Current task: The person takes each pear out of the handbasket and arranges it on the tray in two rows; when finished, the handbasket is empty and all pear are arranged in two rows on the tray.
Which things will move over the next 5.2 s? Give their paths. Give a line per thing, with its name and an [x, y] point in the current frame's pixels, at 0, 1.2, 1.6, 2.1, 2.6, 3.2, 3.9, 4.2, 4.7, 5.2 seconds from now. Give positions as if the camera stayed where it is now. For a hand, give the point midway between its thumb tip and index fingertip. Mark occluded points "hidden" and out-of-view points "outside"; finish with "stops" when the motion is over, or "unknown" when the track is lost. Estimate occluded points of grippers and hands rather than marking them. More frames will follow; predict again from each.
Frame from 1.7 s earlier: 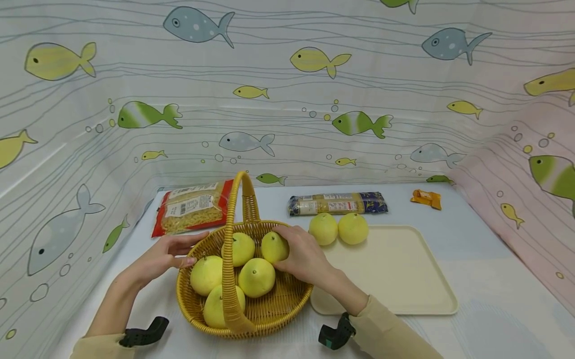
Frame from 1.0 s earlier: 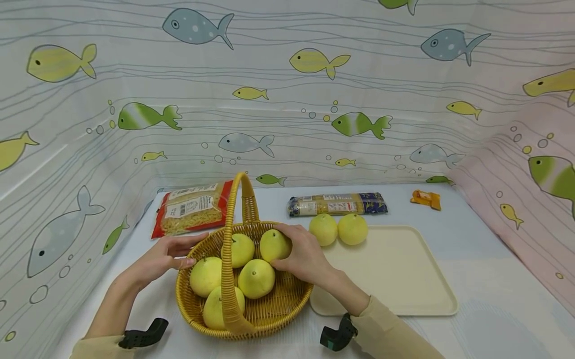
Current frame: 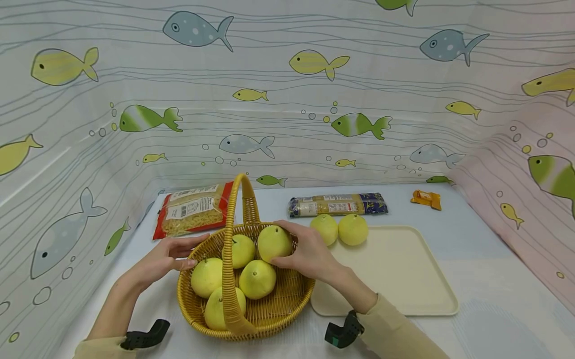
yellow-green pear: [275, 244] [293, 233] [310, 225] [334, 212] [351, 204] [375, 212] [390, 208] [388, 211] [387, 217] [384, 224]
right hand: [266, 243] [285, 232] [303, 224] [327, 212] [345, 204] [369, 210] [386, 205] [385, 208] [383, 215] [380, 220]

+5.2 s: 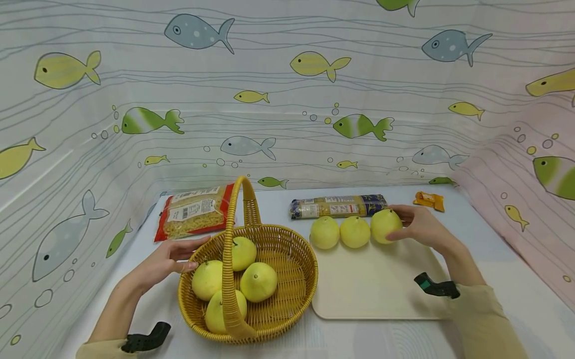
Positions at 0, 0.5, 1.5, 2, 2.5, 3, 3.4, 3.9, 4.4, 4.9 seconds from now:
right hand: [382, 222] [380, 226] [379, 231] [379, 230] [381, 223] [382, 211] [372, 210] [354, 216] [335, 227] [301, 237]

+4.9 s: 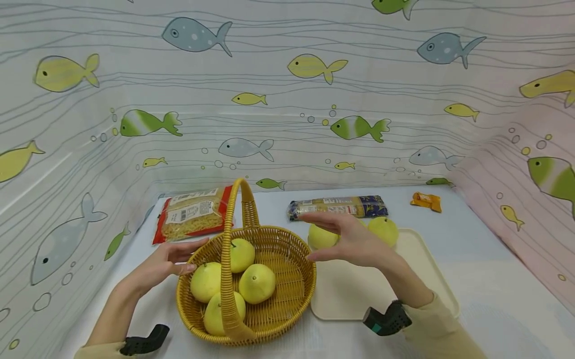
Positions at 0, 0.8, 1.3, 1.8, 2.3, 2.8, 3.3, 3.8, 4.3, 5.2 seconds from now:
right hand: [299, 238] [270, 257] [258, 270] [251, 277] [249, 280] [250, 281] [251, 284] [252, 285] [250, 290] [250, 292]

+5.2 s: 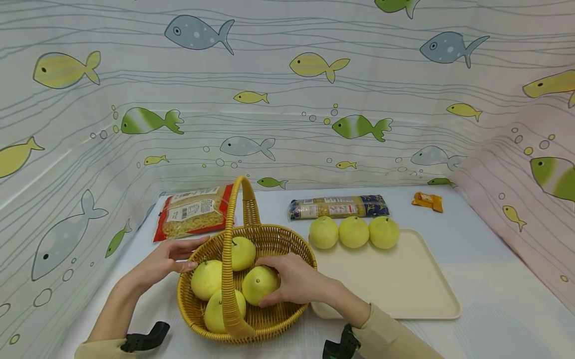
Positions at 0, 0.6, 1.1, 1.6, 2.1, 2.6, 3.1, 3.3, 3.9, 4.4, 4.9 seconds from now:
yellow-green pear: [261, 285] [260, 285] [265, 278] [275, 268] [282, 262] [292, 255] [306, 246] [315, 239] [341, 224] [361, 214] [387, 215]
right hand: [250, 290] [249, 287] [255, 280] [266, 267] [274, 260] [285, 252] [300, 241] [310, 236] [335, 219] [356, 206] [384, 206]

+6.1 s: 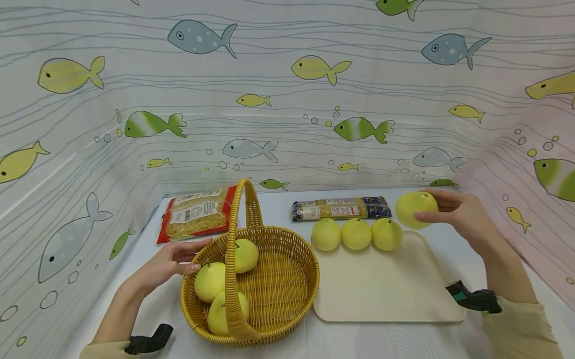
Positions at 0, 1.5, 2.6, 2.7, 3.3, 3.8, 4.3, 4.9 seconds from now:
yellow-green pear: [417, 210] [419, 224] [418, 233] stops
right hand: [415, 202] [414, 218] [411, 226] [411, 227] [412, 227] [416, 226] [417, 224] [415, 210]

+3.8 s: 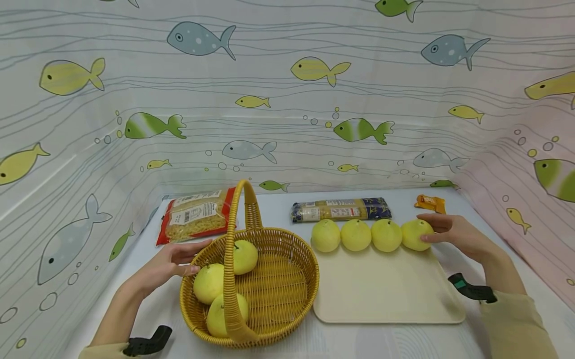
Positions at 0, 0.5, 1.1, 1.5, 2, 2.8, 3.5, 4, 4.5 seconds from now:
right hand: [415, 227] [417, 225] [414, 210] [403, 206] [386, 208] [349, 225] [298, 237] [262, 255] [240, 279]

